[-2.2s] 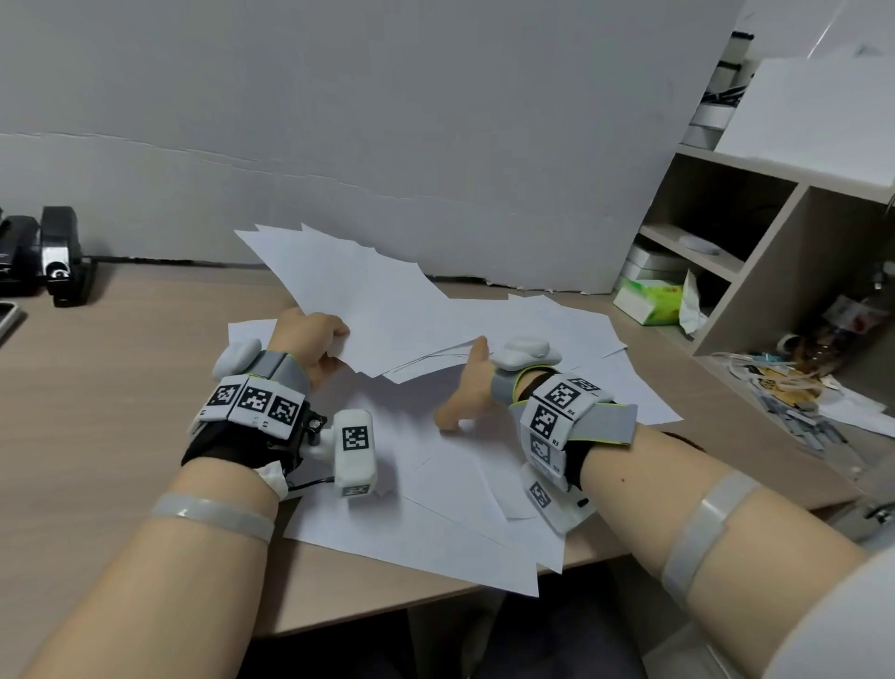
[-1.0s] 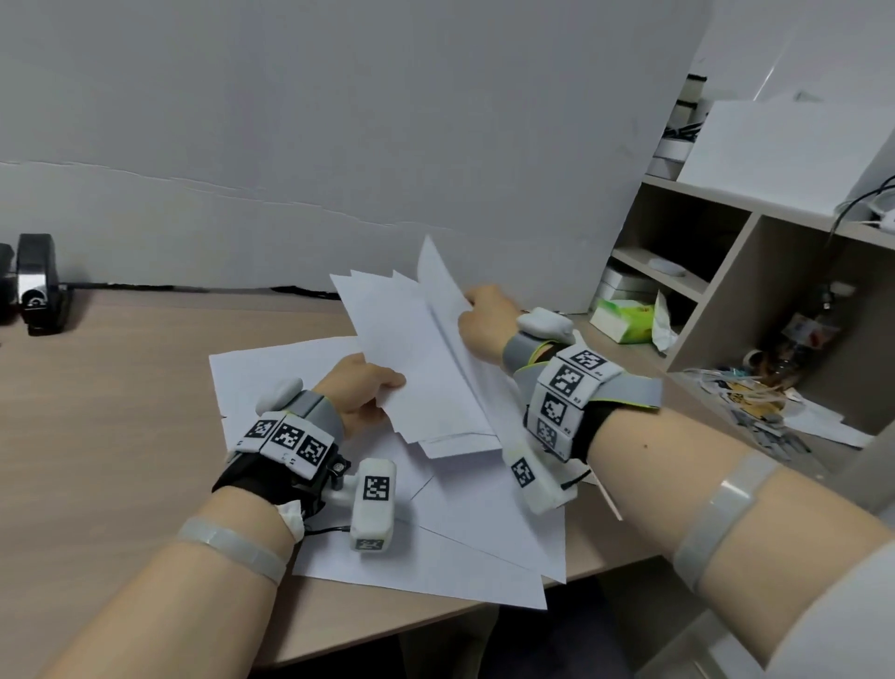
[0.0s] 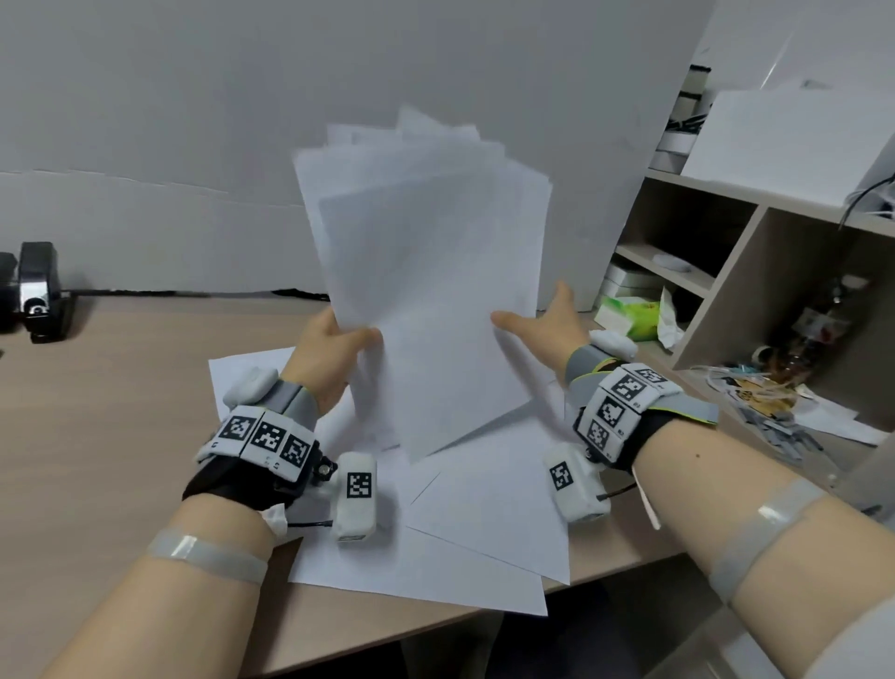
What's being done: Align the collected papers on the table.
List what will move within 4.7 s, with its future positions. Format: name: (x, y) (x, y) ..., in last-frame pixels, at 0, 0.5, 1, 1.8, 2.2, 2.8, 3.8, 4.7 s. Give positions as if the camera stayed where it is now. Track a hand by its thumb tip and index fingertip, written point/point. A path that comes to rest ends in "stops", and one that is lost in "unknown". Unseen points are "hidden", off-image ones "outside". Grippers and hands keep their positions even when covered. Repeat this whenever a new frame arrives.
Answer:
stack of white paper: (427, 287) (488, 244) (483, 297) (480, 270) (485, 293) (512, 268) (469, 342) (491, 328)
left hand: (374, 343)/(381, 319) (425, 293)/(412, 262) (439, 279)/(406, 241) (433, 278)/(407, 258) (458, 316)/(427, 289) (410, 304)/(406, 297) (380, 298)/(335, 269) (418, 314)/(408, 278)
right hand: (490, 312)/(556, 287) (550, 260)/(566, 237) (541, 263)/(555, 248) (529, 253)/(542, 250) (534, 240)/(574, 207) (567, 259)/(582, 249) (565, 333)/(568, 322) (576, 300)/(588, 290)

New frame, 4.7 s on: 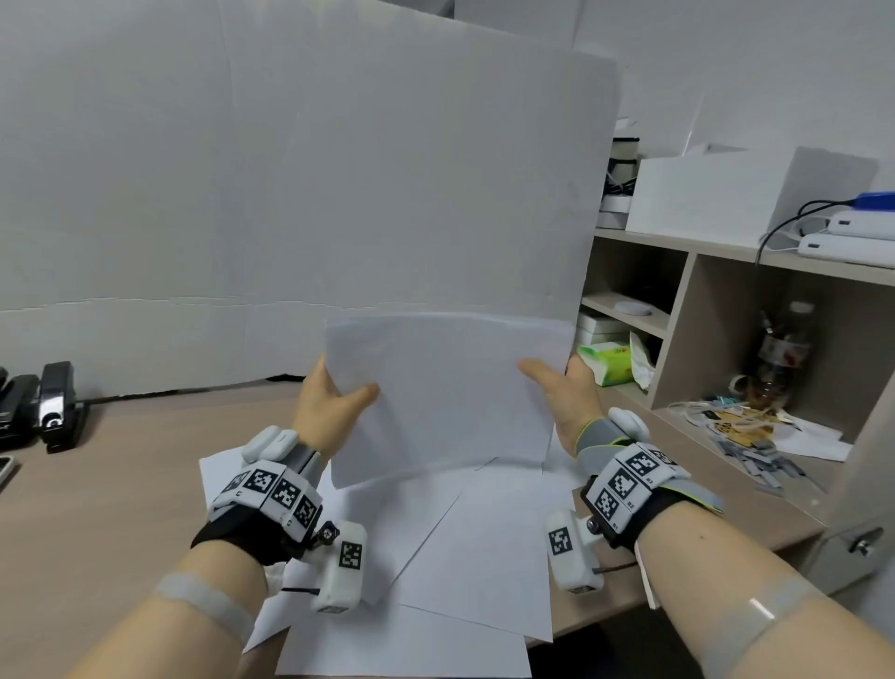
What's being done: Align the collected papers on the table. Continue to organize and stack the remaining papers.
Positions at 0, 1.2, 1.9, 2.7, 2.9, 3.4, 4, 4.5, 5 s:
stack of white paper: (447, 395) (440, 410) (444, 409) (416, 345) (416, 338) (429, 334) (405, 379) (324, 420) (321, 438)
white paper sheet: hidden hidden hidden hidden hidden hidden hidden (461, 422) (435, 427)
left hand: (380, 391)/(369, 360) (375, 407)/(370, 389) (380, 416)/(368, 386) (358, 393)/(347, 385) (383, 396)/(381, 392) (398, 400)/(401, 393) (343, 437)/(353, 421) (295, 468)/(297, 455) (288, 472)/(291, 463)
right hand: (521, 362)/(533, 350) (554, 327)/(549, 347) (509, 391)/(532, 371) (509, 372)/(519, 378) (473, 375)/(470, 384) (471, 366)/(466, 370) (461, 390)/(452, 388) (467, 419)/(482, 425) (454, 462)/(453, 439)

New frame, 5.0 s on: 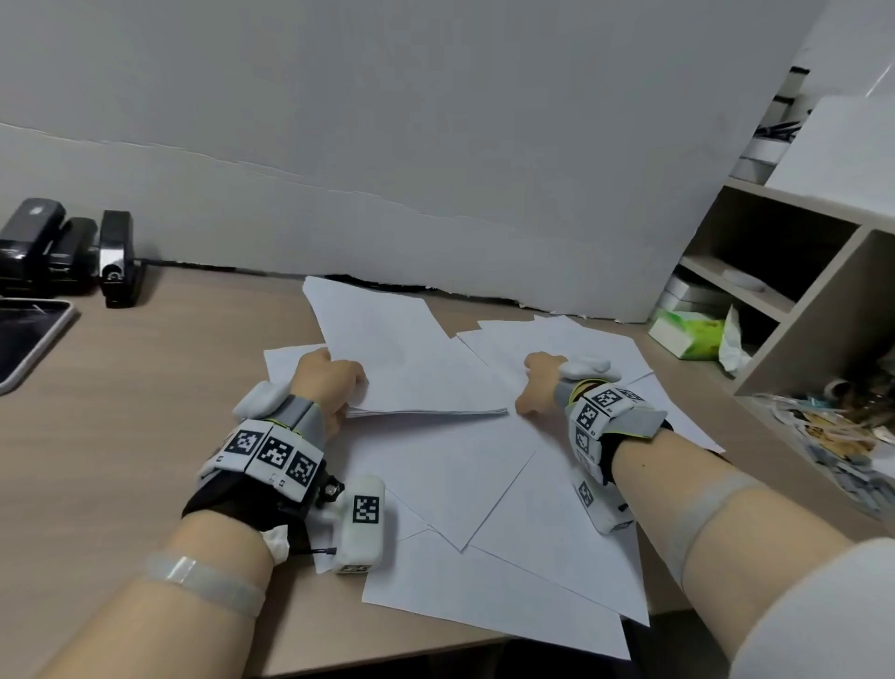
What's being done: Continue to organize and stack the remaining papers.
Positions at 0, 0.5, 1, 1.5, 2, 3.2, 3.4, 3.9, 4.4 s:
stack of white paper: (394, 353) (425, 368) (427, 377) (440, 389) (421, 343) (445, 361) (438, 356) (436, 373) (403, 343)
white paper sheet: (515, 367) (532, 333) (424, 362) (429, 357) hidden hidden hidden hidden hidden
white paper sheet: (559, 529) (559, 529) (559, 529) (559, 529) (568, 514) (514, 280) (433, 343) (447, 394) hidden
left hand: (356, 381)/(361, 372) (375, 386)/(379, 377) (375, 380)/(390, 376) (377, 398)/(387, 386) (376, 386)/(387, 369) (390, 392)/(395, 376) (383, 383)/(391, 367) (382, 347)/(407, 371) (372, 376)/(372, 359)
right hand: (528, 407)/(531, 383) (558, 344)/(552, 355) (511, 374)/(477, 382) (521, 389)/(498, 352) (587, 416)/(623, 423) (523, 235)/(508, 230) (498, 330)/(454, 327) (538, 396)/(496, 397) (506, 411)/(546, 410)

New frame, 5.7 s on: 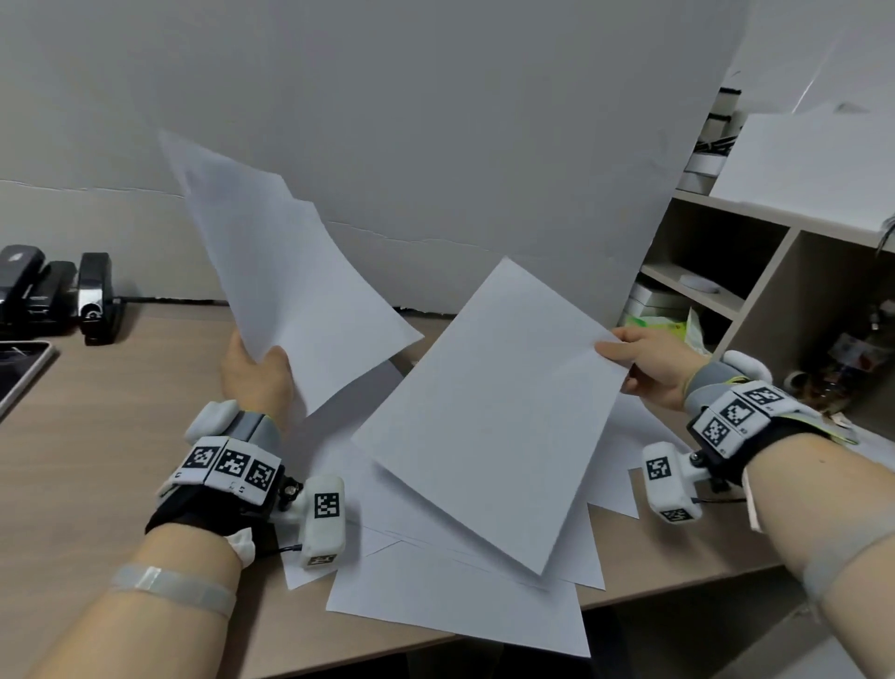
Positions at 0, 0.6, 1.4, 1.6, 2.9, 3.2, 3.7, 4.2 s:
stack of white paper: (287, 280) (412, 418) (418, 396) (424, 393) (407, 390) (390, 367) (415, 386) (437, 362)
white paper sheet: (496, 413) (467, 431) hidden hidden hidden hidden hidden hidden
white paper sheet: hidden hidden (546, 401) (542, 399) (410, 317) (390, 395) hidden hidden
white paper sheet: hidden hidden hidden hidden hidden hidden (522, 388) (561, 391)
left hand: (276, 356)/(273, 331) (380, 389)/(380, 397) (365, 415)/(356, 405) (378, 416)/(374, 406) (376, 409)/(376, 394) (369, 383)/(389, 388) (370, 419)/(376, 399) (410, 396)/(406, 383)
right hand: (596, 348)/(593, 345) (552, 366)/(560, 362) (581, 413)/(628, 418) (572, 423)/(623, 425) (436, 349)/(441, 357) (409, 397)/(402, 406) (509, 347)/(510, 362) (589, 389)/(619, 391)

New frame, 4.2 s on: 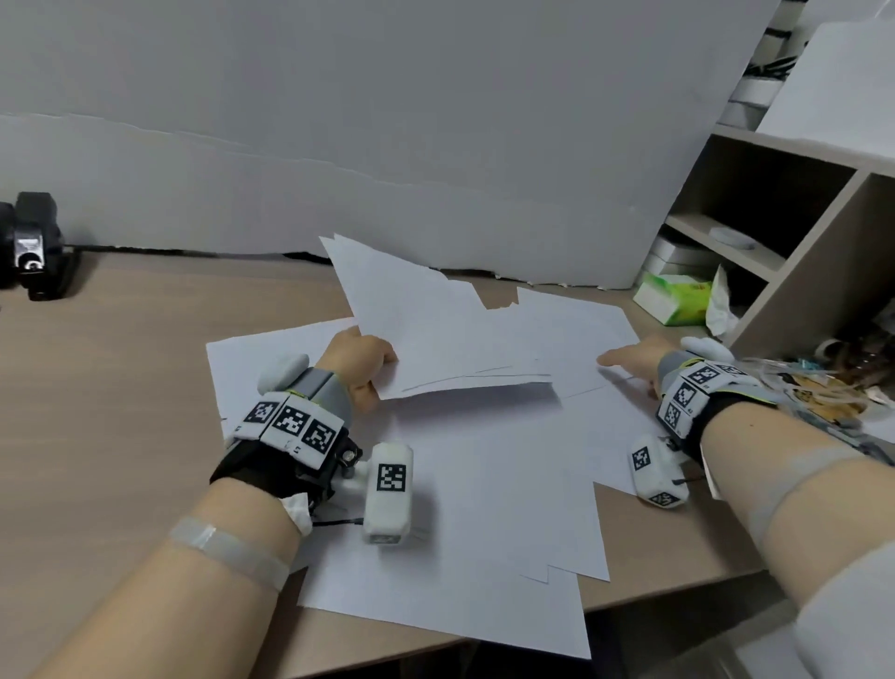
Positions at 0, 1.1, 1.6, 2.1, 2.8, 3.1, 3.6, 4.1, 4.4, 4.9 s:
stack of white paper: (427, 325) (424, 344) (422, 348) (426, 352) (471, 335) (493, 365) (479, 363) (459, 355) (423, 326) (379, 305)
white paper sheet: (566, 357) (473, 291) (486, 339) (444, 352) hidden hidden hidden hidden hidden hidden
white paper sheet: hidden hidden hidden hidden (609, 380) (621, 384) (622, 351) (488, 292) (428, 368) hidden
left hand: (394, 364)/(391, 348) (371, 374)/(377, 369) (372, 371)/(376, 365) (393, 342)/(399, 349) (449, 379)/(443, 341) (460, 394)/(461, 358) (439, 391)/(443, 367) (425, 377)/(429, 357) (393, 338)/(427, 351) (356, 348)/(365, 324)
right hand: (599, 357)/(632, 359) (537, 223)/(516, 259) (554, 371)/(567, 360) (492, 365)/(510, 314) (642, 411)/(691, 412) (637, 428)/(685, 420) (713, 353)/(711, 349) (505, 297)/(510, 294) (414, 377)/(416, 368) (503, 331)/(513, 325)

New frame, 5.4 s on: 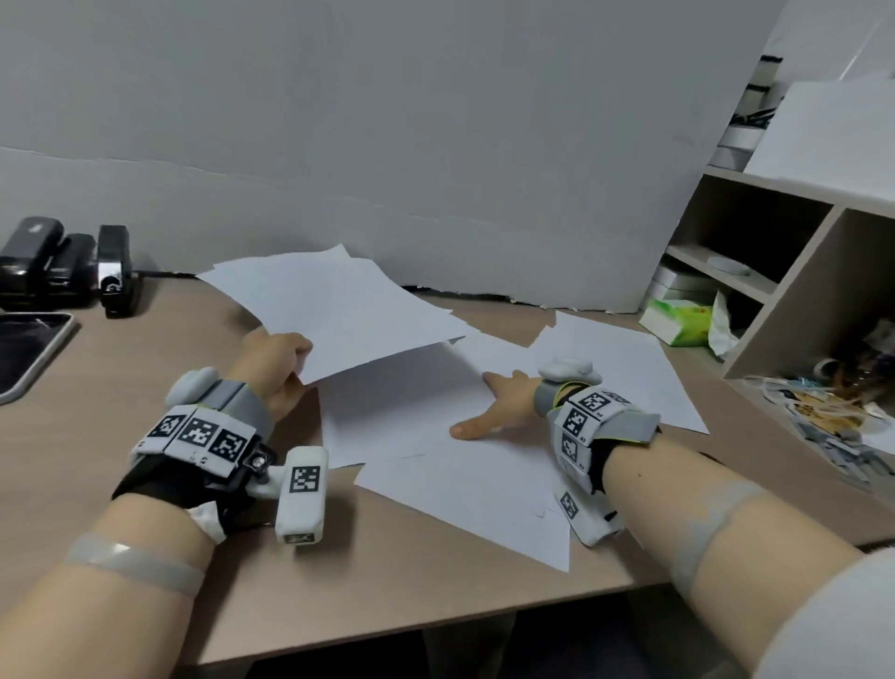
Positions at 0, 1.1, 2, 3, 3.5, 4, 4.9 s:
stack of white paper: (333, 308) (318, 322) (319, 322) (319, 334) (358, 363) (315, 312) (299, 316)
white paper sheet: hidden (442, 377) (481, 361) (295, 293) (348, 345) hidden hidden
spread of loose white sheets: (454, 441) (457, 387) stops
left hand: (318, 354)/(302, 345) (292, 362)/(293, 344) (292, 357)/(293, 335) (308, 363)/(317, 357) (308, 380)/(312, 379) (276, 354)/(277, 331) (266, 347)/(267, 330)
right hand: (450, 433)/(485, 378) (444, 383)/(455, 380) (462, 353)/(488, 354) (302, 337)/(307, 344) (356, 303)/(371, 333) (441, 396)/(469, 370) (466, 394)/(473, 384)

